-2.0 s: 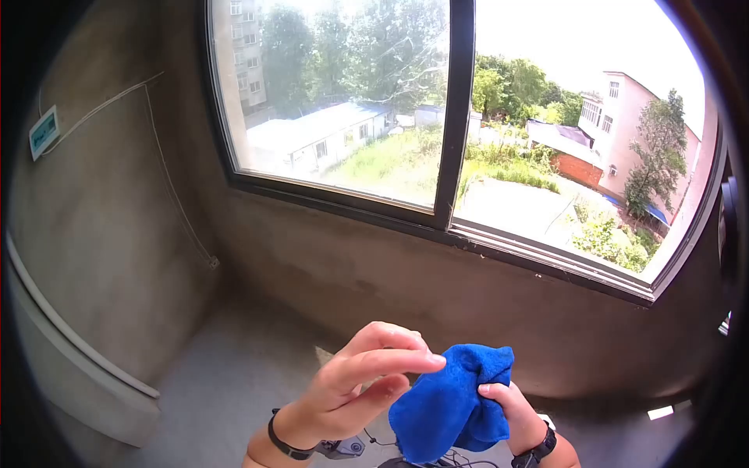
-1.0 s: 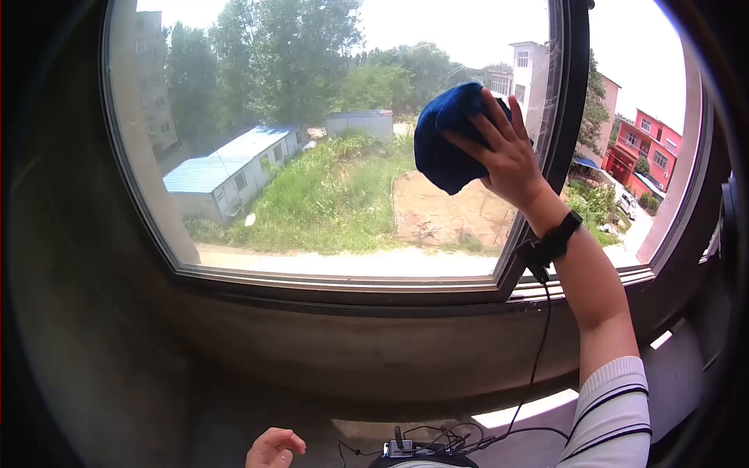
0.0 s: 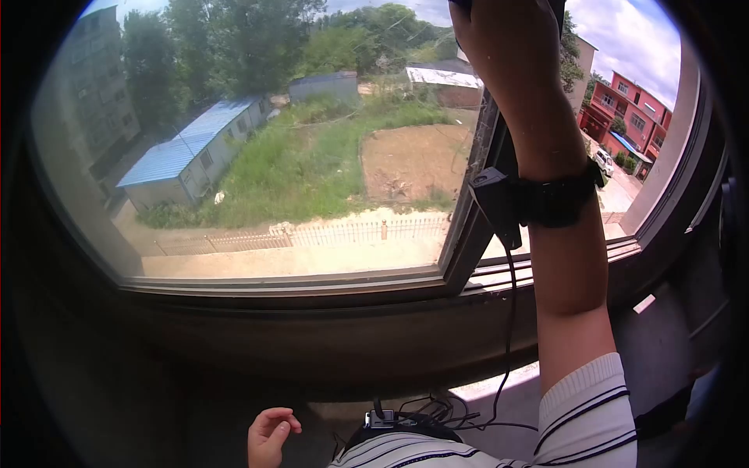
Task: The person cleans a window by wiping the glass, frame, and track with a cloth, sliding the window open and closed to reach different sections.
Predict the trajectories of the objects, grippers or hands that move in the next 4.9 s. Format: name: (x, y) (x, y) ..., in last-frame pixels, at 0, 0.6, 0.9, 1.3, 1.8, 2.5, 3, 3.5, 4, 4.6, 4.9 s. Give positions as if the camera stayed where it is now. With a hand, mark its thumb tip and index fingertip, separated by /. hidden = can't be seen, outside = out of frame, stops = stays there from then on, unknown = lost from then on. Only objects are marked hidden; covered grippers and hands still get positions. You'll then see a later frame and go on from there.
blue cleaning cloth: (396, 239) (436, 198) (177, 152) (283, 214) (220, 160) (184, 188) (471, 8) (452, 229) (216, 161) (427, 245) (424, 244)
left hand: (284, 425)/(285, 412) (278, 427)/(280, 416) (218, 423)/(220, 413) (184, 386)/(185, 377) (158, 217)/(128, 184) (160, 216)/(130, 184) (160, 219)/(127, 186) (160, 215)/(130, 182) (162, 214)/(131, 182) (167, 213)/(137, 181) (135, 254)/(104, 220)
right hand: outside (424, 228)/(427, 182) (187, 181)/(159, 145) (301, 237)/(266, 208) (221, 195)/(195, 163) (190, 209)/(171, 198) outside (426, 249)/(454, 211) (224, 187)/(203, 168) (390, 267)/(426, 236) (412, 254)/(424, 233)

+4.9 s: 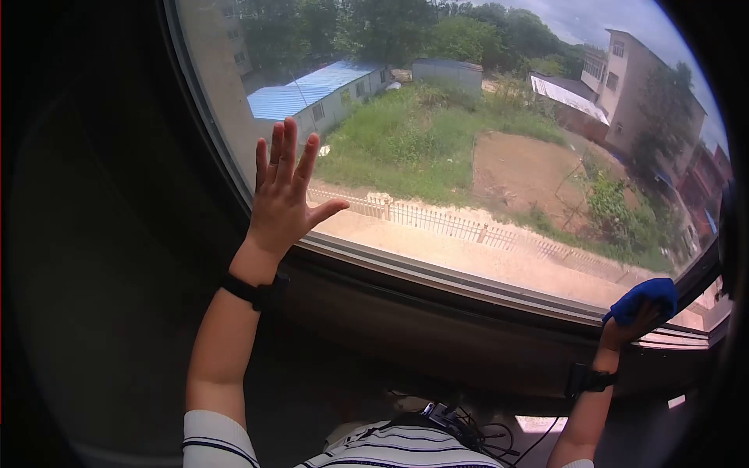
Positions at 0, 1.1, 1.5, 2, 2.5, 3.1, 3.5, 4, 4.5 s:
blue cleaning cloth: (644, 302) (566, 232) (368, 121) (374, 234) (590, 44) (564, 165) (603, 151) (633, 299) (520, 326)
black-framed sliding glass window sash: (451, 123) (462, 129) (493, 142) (489, 138) (475, 138) (508, 149) (502, 155) (516, 165) (482, 178)
left hand: (347, 206)/(317, 134) (284, 175)/(277, 159) (294, 181)/(291, 162) (290, 194)/(287, 168) (288, 194)/(288, 172) (283, 182)/(287, 164) (278, 186)/(284, 169) (279, 183)/(286, 170) (282, 185)/(292, 167)
right hand: (630, 306)/(648, 294) (519, 238)/(552, 206) (358, 162)/(344, 145) (366, 256)/(356, 238) unknown

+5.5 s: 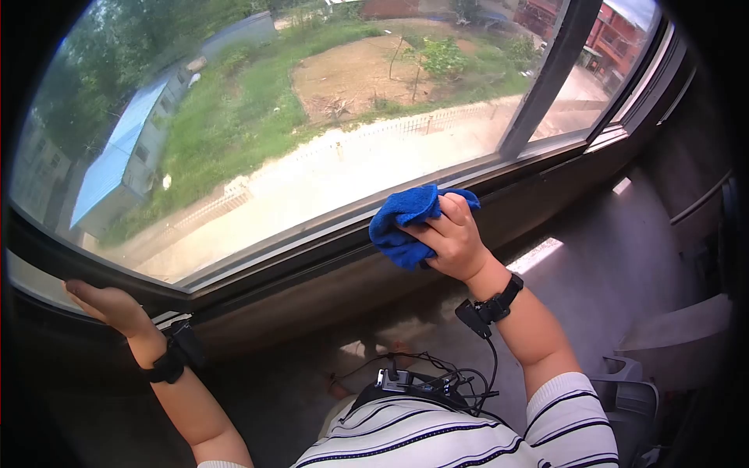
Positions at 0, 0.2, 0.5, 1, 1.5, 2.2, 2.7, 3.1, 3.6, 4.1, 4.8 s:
blue cleaning cloth: (412, 223) (486, 193) (514, 183) (406, 221) (200, 305) (263, 353) (269, 374) (193, 333) (224, 315) (231, 308) (315, 286)
black-framed sliding glass window sash: (316, 76) (318, 73) (311, 72) (318, 69) (282, 74) (280, 68) (280, 68) (280, 68) (277, 61) (283, 71) (281, 89)
left hand: (71, 283)/(71, 260) (72, 282)/(70, 264) (75, 284)/(70, 269) (73, 279)/(72, 261) (69, 274)/(72, 253) (229, 345)/(229, 318) (266, 352)/(249, 324) (110, 321)/(95, 309) (125, 259)/(90, 259) (132, 256)/(93, 257) (117, 260)/(102, 261)
right hand: (417, 237)/(402, 221) (485, 203)/(481, 187) (508, 190)/(512, 174) (401, 240)/(397, 218) (210, 325)/(187, 310) (261, 331)/(247, 311) (246, 367)/(246, 309) (201, 329)/(164, 306) (217, 317)/(182, 302) (210, 311)/(197, 302) (282, 281)/(276, 270)

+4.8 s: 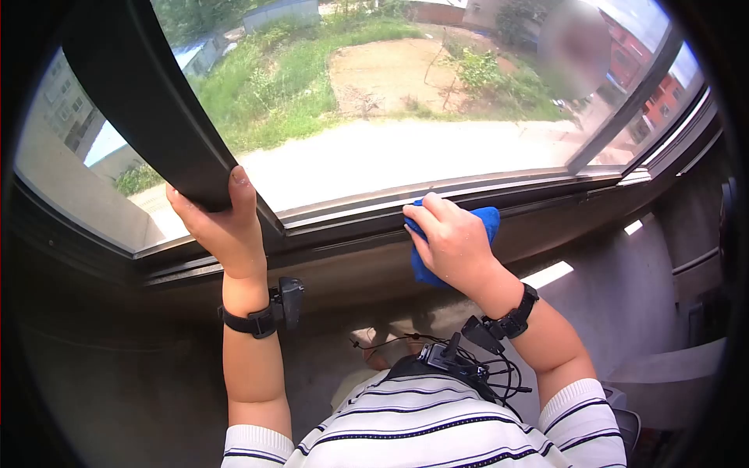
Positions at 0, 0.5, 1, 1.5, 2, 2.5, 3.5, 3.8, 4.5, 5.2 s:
blue cleaning cloth: (451, 238) (436, 233) (570, 208) (537, 215) (541, 209) (627, 204) (586, 196) (568, 200) (624, 198) (605, 199)
black-framed sliding glass window sash: (415, 64) (436, 71) (442, 65) (449, 62) (466, 63) (474, 55) (483, 55) (474, 59) stops
left hand: (232, 164)/(198, 163) (220, 167)/(193, 171) (200, 178)/(177, 179) (194, 180)/(162, 188) (184, 181)/(160, 186) (177, 184)/(135, 195) (194, 176)/(155, 201) (183, 183)/(147, 206) (176, 184)/(136, 202) (157, 187)/(136, 201)
right hand: (414, 229)/(414, 218) (400, 229)/(393, 217) (571, 190)/(571, 180) (531, 195)/(537, 188) (526, 211)/(527, 201) (638, 185)/(640, 182) (564, 198)/(576, 184) (546, 211)/(555, 189) (622, 186)/(624, 177) (598, 196)/(603, 181)

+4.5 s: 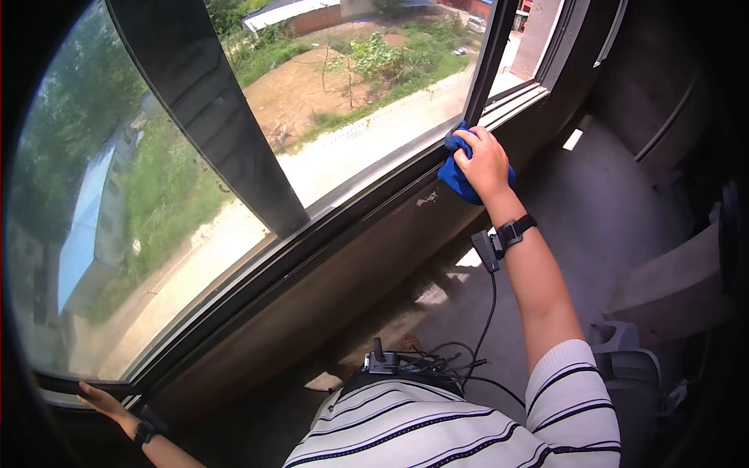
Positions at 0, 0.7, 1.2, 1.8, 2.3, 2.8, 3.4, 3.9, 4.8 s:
blue cleaning cloth: (470, 166) (386, 219) (487, 145) (430, 192) (403, 291) (394, 281) (321, 145) hidden hidden
black-framed sliding glass window sash: (222, 105) (238, 99) (235, 94) (226, 99) (163, 44) stops
left hand: (80, 381)/(76, 390) (77, 382)/(77, 387) (76, 380)/(74, 388) (77, 387)/(70, 391) (371, 296)/(360, 282) (454, 316)/(444, 290) (108, 222)/(60, 189) (112, 225)/(67, 193) (118, 219)/(66, 185)
right hand: (459, 150)/(458, 135) (369, 222)/(361, 199) (489, 125)/(485, 109) (460, 157)/(431, 135) (399, 216)/(351, 224) (443, 250)/(399, 254) (336, 183)/(281, 196) unknown

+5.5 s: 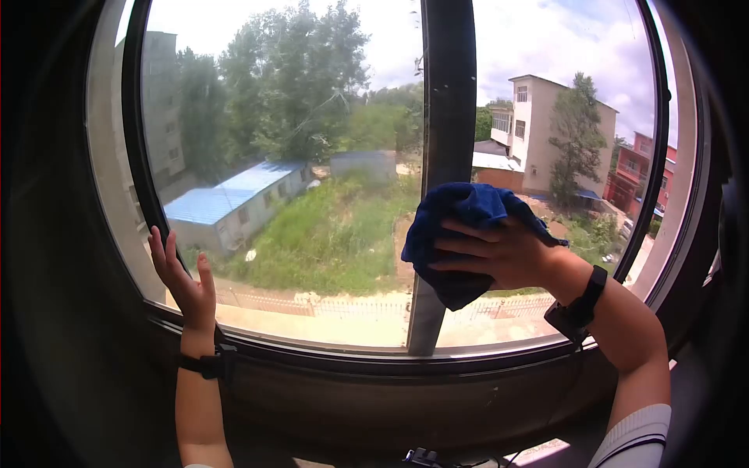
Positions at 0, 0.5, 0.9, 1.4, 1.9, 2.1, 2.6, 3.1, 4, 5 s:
blue cleaning cloth: (468, 241) (469, 41) (561, 34) hidden hidden (663, 45) (720, 208) (712, 267) (674, 248) (672, 236)
black-framed sliding glass window sash: (415, 175) (393, 184) (406, 179) (485, 29) (560, 127) (595, 112) (589, 152) (632, 151) stops
left hand: (199, 254)/(174, 231) (174, 258)/(166, 256) (179, 249)/(175, 245) (157, 198)/(134, 216) (183, 235)/(157, 241) (275, 213)/(214, 156) (277, 206)/(225, 165) (651, 318)/(661, 283) (669, 274)/(675, 250) (670, 272)/(675, 249)
right hand: (475, 278)/(438, 267) outside outside unknown

